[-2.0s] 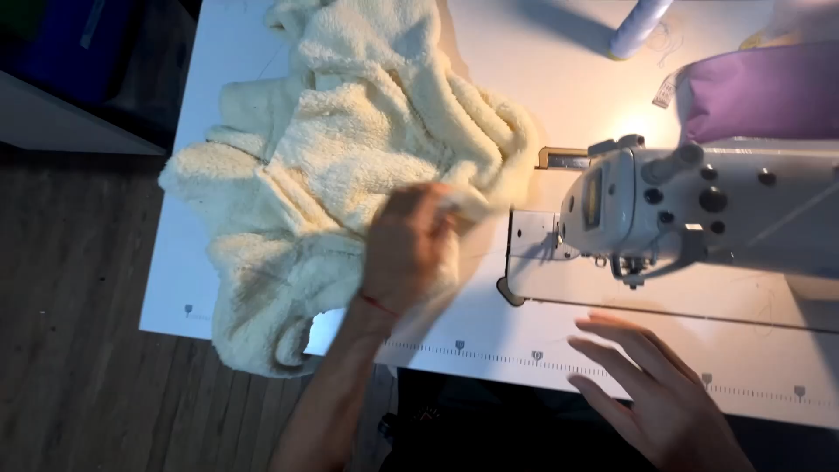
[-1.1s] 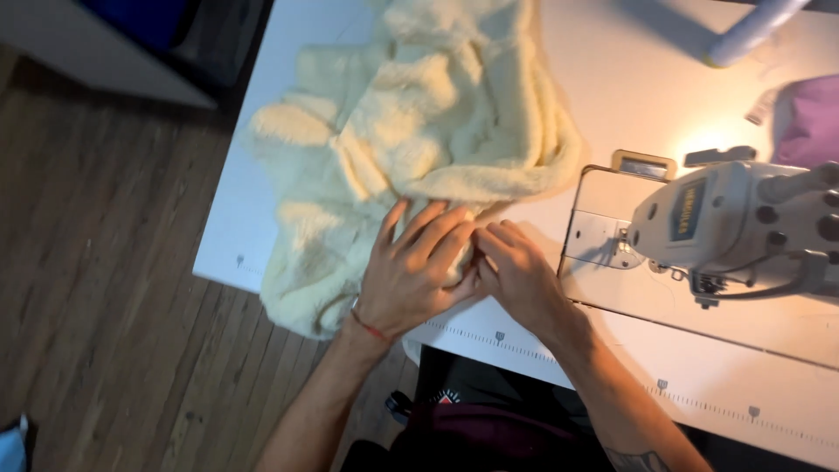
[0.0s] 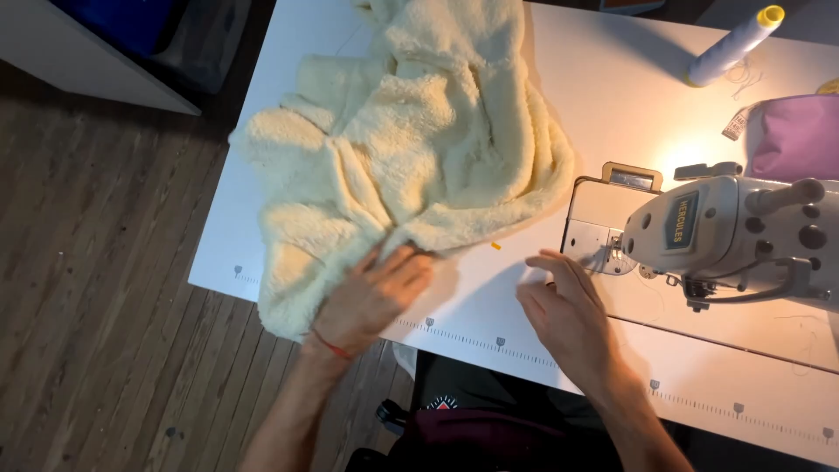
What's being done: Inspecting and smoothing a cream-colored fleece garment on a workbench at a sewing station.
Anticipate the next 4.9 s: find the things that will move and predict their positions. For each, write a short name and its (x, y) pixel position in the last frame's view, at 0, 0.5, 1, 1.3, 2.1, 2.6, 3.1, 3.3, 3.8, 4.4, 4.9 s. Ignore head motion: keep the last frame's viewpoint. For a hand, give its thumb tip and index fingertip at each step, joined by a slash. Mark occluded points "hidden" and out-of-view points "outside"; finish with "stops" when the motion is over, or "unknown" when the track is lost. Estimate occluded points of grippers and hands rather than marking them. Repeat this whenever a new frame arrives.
cream fleece garment: (400, 151) (365, 150) (320, 156) (328, 176) (364, 242) (370, 224) (378, 214) (378, 211) (391, 216) stops
left hand: (413, 290)/(430, 272) (285, 273)/(256, 234) (36, 253)/outside (15, 258)/(20, 223) (344, 369)/(332, 343) (308, 331)/(291, 318) (323, 326)/(287, 316) (325, 327)/(290, 316) outside outside/(455, 463) (254, 429)/(249, 433)
right hand: (521, 298)/(525, 294) (486, 179)/(474, 147) outside outside (462, 300)/(445, 256) (325, 313)/(323, 303) (310, 318)/(307, 305) (312, 322)/(307, 309) (377, 265)/(374, 248) (579, 334)/(582, 324) (455, 246)/(452, 234)

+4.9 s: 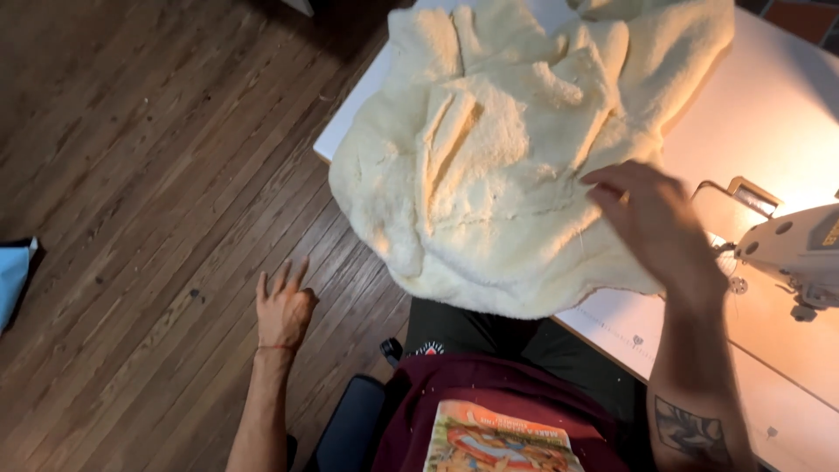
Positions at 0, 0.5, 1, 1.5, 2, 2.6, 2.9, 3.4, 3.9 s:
cream fleece garment: (511, 151) (505, 144) (504, 148) (507, 145) (498, 140) stops
left hand: (314, 299)/(309, 301) (510, 210)/(503, 202) (517, 201)/(512, 187) (526, 206)/(532, 189) (545, 193)/(530, 155) (503, 163)/(506, 149) (496, 221)/(502, 211) (512, 244)/(512, 235) (510, 244)/(512, 234)
right hand: (598, 182)/(597, 171) (545, 181)/(545, 175) (544, 198)/(545, 176) (552, 200)/(557, 198) (563, 160)/(566, 163) (511, 151)/(516, 142) (515, 176)/(512, 168) (513, 196)/(511, 183) (521, 182)/(513, 169)

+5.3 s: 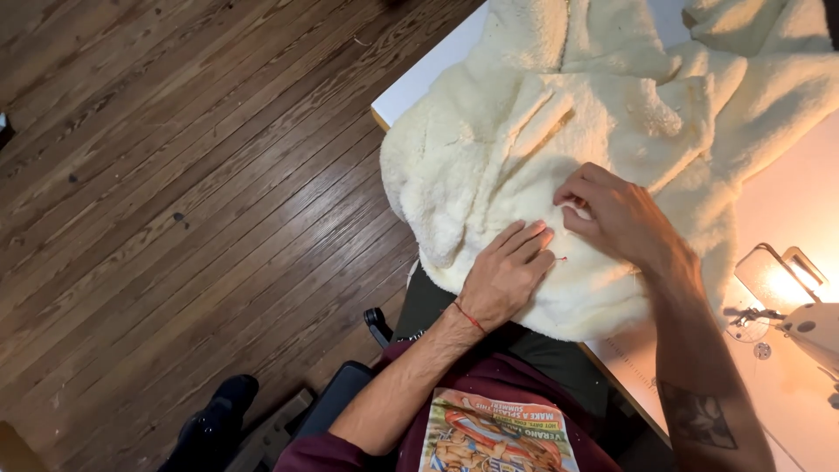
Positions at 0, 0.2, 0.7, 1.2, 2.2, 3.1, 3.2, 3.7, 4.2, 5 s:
cream fleece garment: (577, 157) (578, 155) (584, 158) (586, 162) (584, 163) (584, 161) (583, 162) (583, 162) (583, 162) (593, 164)
left hand: (544, 268)/(544, 261) (547, 270)/(547, 259) (538, 221)/(541, 211) (503, 261)/(507, 249) (497, 263)/(504, 253) (509, 257)/(505, 247) (486, 230)/(492, 219) (485, 206)/(487, 194) (493, 221)/(498, 204) (468, 255)/(476, 246)
right hand: (565, 213)/(564, 200) (562, 214)/(563, 197) (554, 207)/(555, 196) (520, 215)/(521, 207) (518, 204)/(515, 185) (514, 203)/(520, 206) (518, 198)/(518, 195) (513, 193)/(514, 189) (505, 205)/(500, 201) (542, 272)/(554, 231)

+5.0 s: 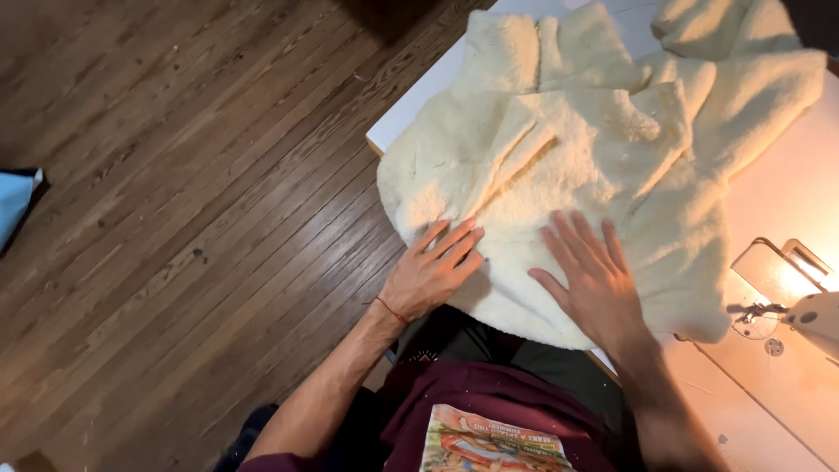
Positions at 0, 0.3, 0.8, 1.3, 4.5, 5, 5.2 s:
left hand: (462, 266)/(469, 257) (456, 276)/(464, 263) (457, 272)/(469, 258) (466, 231)/(469, 228) outside outside outside
right hand: (534, 277)/(542, 236) (555, 274)/(585, 228) (578, 275)/(603, 236) (580, 263)/(603, 213) outside outside outside

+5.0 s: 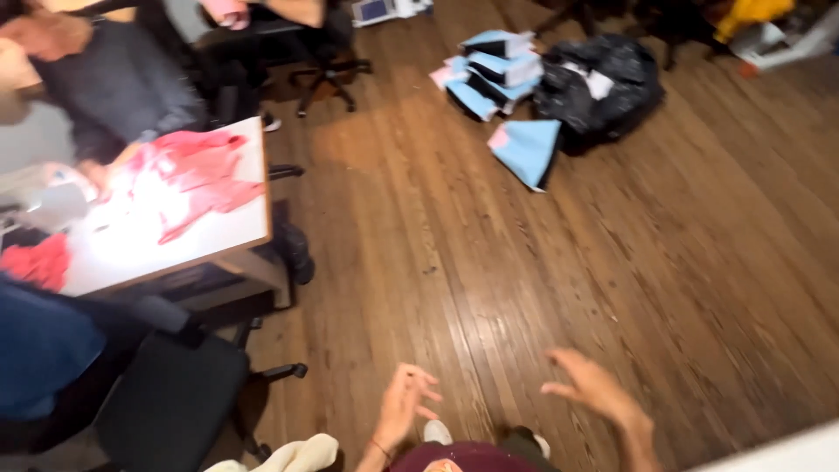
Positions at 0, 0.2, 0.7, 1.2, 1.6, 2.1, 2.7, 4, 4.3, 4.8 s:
cream fleece garment: (282, 459) (282, 459) (282, 459) (282, 459) (282, 459) outside outside outside outside outside
left hand: (420, 384)/(423, 376) outside/(427, 447) (373, 385)/(366, 362) (323, 440)/(299, 433) outside outside outside outside outside outside
right hand: (543, 388)/(546, 353) (466, 433)/(467, 405) (430, 337)/(422, 322) (229, 291)/(238, 329) (142, 392)/(130, 428) outside outside outside/(183, 462) outside outside

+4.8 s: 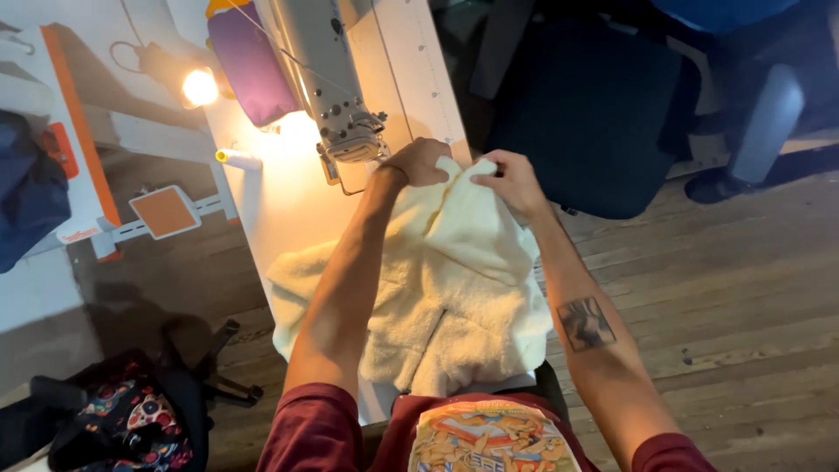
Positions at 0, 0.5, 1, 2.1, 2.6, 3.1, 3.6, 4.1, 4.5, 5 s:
cream fleece garment: (433, 282) (428, 292) (421, 294) (417, 301) (420, 294) (422, 293) (415, 299) (414, 297) (421, 281) (419, 282)
left hand: (442, 174)/(447, 157) (434, 196)/(456, 167) (454, 197)/(455, 184) (458, 208)/(452, 211) (441, 193)/(434, 198) (472, 188)/(460, 177) (428, 224)/(441, 210) (471, 210)/(484, 171) (448, 252)/(432, 231) (440, 249)/(437, 243)
right hand: (473, 182)/(479, 166) (476, 265)/(468, 251) (467, 254)/(469, 230) (472, 229)/(481, 246) (483, 291)/(494, 301) (471, 278)/(476, 263) (448, 264)/(467, 259) (465, 246)/(477, 214) (465, 217)/(469, 230) (453, 247)/(454, 242)

